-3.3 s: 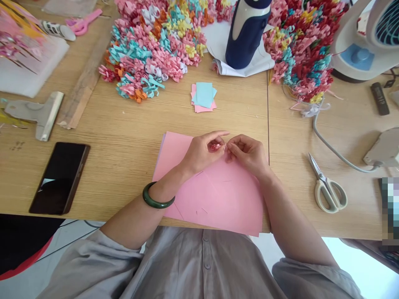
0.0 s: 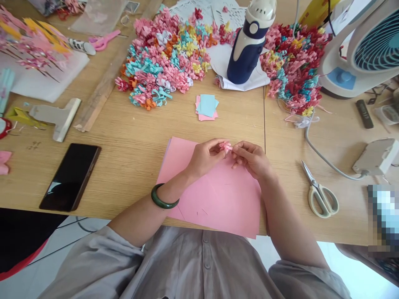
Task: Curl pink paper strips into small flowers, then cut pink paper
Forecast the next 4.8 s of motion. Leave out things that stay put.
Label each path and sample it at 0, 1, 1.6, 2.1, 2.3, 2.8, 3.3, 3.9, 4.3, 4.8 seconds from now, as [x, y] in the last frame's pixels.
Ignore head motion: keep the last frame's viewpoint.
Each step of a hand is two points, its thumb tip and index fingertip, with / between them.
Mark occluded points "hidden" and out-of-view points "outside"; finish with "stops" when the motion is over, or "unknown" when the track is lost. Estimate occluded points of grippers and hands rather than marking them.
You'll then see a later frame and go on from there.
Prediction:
small pink paper flower: [226, 147] [228, 146] [231, 150] [242, 145] [242, 146] [234, 151] [233, 152] [234, 150] [234, 152] [247, 148]
left hand: [230, 152]/[230, 140] [225, 148]/[229, 143] [228, 143]/[232, 140] [231, 149]/[228, 149] [228, 143]/[227, 147] [231, 151]/[234, 142] [232, 152]/[232, 148] [222, 141]/[223, 142] [233, 153]/[234, 151] [226, 145]/[229, 142]
right hand: [233, 148]/[236, 151] [236, 147]/[240, 152] [236, 147]/[234, 148] [244, 144]/[241, 145] [244, 146]/[240, 145] [237, 148]/[235, 148] [236, 149]/[233, 149] [238, 147]/[236, 147] [236, 151]/[235, 151] [246, 149]/[244, 150]

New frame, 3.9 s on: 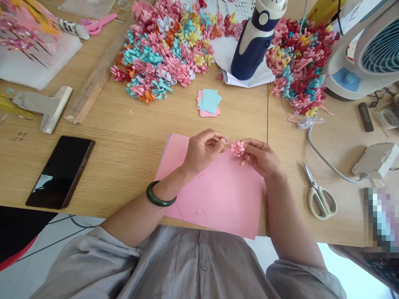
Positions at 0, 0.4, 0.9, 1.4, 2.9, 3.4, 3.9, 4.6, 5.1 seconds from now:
small pink paper flower: [238, 149] [238, 151] [251, 147] [235, 150] hidden hidden hidden hidden hidden
white-handled scissors: [317, 192] [317, 192] [317, 192] [317, 192] [317, 192] [317, 192] [313, 189] [253, 167] [256, 151]
stack of large pink paper sheets: [209, 186] [209, 186] [209, 186] [209, 186] [214, 186] [214, 179] stops
left hand: [225, 139]/[227, 140] [236, 152]/[238, 149] [230, 143]/[233, 140] [238, 156]/[244, 138] [190, 190]/[194, 173] [200, 207]/[203, 179] [200, 204]/[205, 188] [222, 191]/[234, 182] [225, 161]/[223, 160]
right hand: [242, 146]/[240, 145] [239, 149]/[238, 149] [251, 148]/[248, 149] [238, 151]/[235, 152] [239, 147]/[231, 142] [269, 168]/[263, 164] [313, 204]/[318, 191] [246, 174]/[241, 163] [243, 162]/[246, 146]

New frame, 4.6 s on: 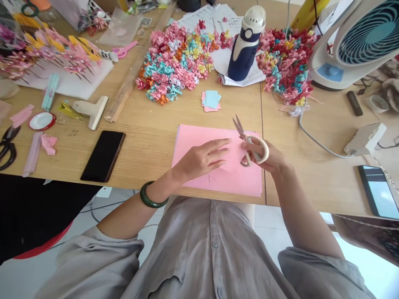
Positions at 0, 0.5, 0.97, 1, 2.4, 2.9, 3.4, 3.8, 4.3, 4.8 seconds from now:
white-handled scissors: [248, 143] [250, 133] [252, 127] [253, 127] [253, 129] [246, 133] [243, 136] stops
pink paper square: hidden [232, 145] [233, 127] [233, 127] [221, 96] [221, 102] [218, 100] stops
left hand: [224, 160]/[232, 152] [225, 139]/[225, 143] [232, 132]/[225, 140] [232, 131]/[227, 139] [227, 101]/[224, 107] [225, 106]/[221, 113] [221, 106]/[218, 114] stops
right hand: [241, 145]/[239, 142] [240, 141]/[242, 130] [245, 128]/[247, 121] [246, 128]/[248, 121] [253, 133]/[241, 126] [241, 137]/[235, 132] [237, 141]/[233, 135] stops

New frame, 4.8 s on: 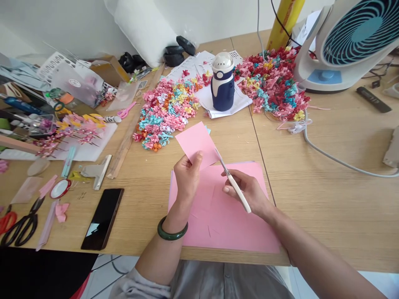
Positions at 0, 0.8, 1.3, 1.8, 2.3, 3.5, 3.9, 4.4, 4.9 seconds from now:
pink paper square: [198, 145] [198, 146] [205, 148] [206, 148] [209, 150] [196, 146] [197, 145] [197, 146] [203, 148]
left hand: [201, 151]/[202, 154] [202, 151]/[203, 154] [209, 155]/[208, 161] [210, 156]/[208, 164] [213, 157]/[211, 168] [201, 152]/[202, 156] [202, 152]/[204, 157] [203, 152]/[205, 156] [208, 155]/[209, 163]

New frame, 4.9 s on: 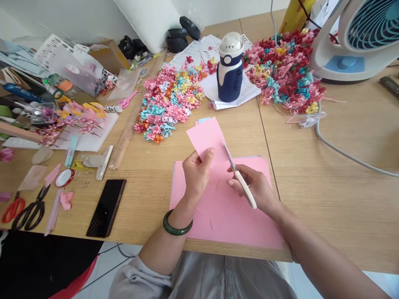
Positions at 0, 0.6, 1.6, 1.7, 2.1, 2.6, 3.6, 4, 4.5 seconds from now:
pink paper square: [208, 140] [210, 142] [217, 147] [217, 146] [201, 139] [200, 137] [201, 138] [205, 140] [210, 142]
left hand: [213, 148]/[213, 157] [215, 149]/[212, 162] [222, 154]/[215, 168] [222, 153]/[214, 169] [207, 145]/[208, 151] [206, 145]/[208, 151] [208, 145]/[209, 148] [210, 147]/[211, 155] [216, 150]/[213, 165]

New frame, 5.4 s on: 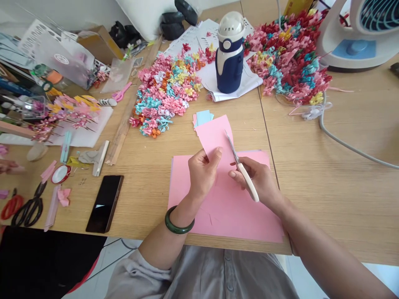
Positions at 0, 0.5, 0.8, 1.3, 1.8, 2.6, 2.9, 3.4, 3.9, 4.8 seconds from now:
white-handled scissors: [241, 167] [241, 166] [240, 169] [236, 174] [236, 173] [236, 172] [237, 171] [237, 170] [240, 168] [240, 168]
pink paper square: [215, 140] [217, 141] [209, 136] [196, 130] [199, 130] [204, 133] [208, 135] [209, 135] [217, 141] [217, 140]
left hand: [223, 147]/[211, 165] [223, 148]/[216, 164] [216, 144]/[214, 158] [204, 139]/[206, 144] [207, 140]/[209, 145] [211, 141]/[211, 153] [216, 144]/[210, 162] [217, 144]/[211, 161] [225, 149]/[214, 167] [224, 149]/[217, 166]
right hand: [226, 174]/[231, 167] [227, 174]/[234, 169] [225, 179]/[230, 168] [221, 185]/[227, 172] [221, 183]/[228, 173] [221, 181]/[228, 173] [223, 180]/[228, 170] [223, 178]/[229, 171] [226, 176]/[233, 171] [226, 176]/[232, 170]

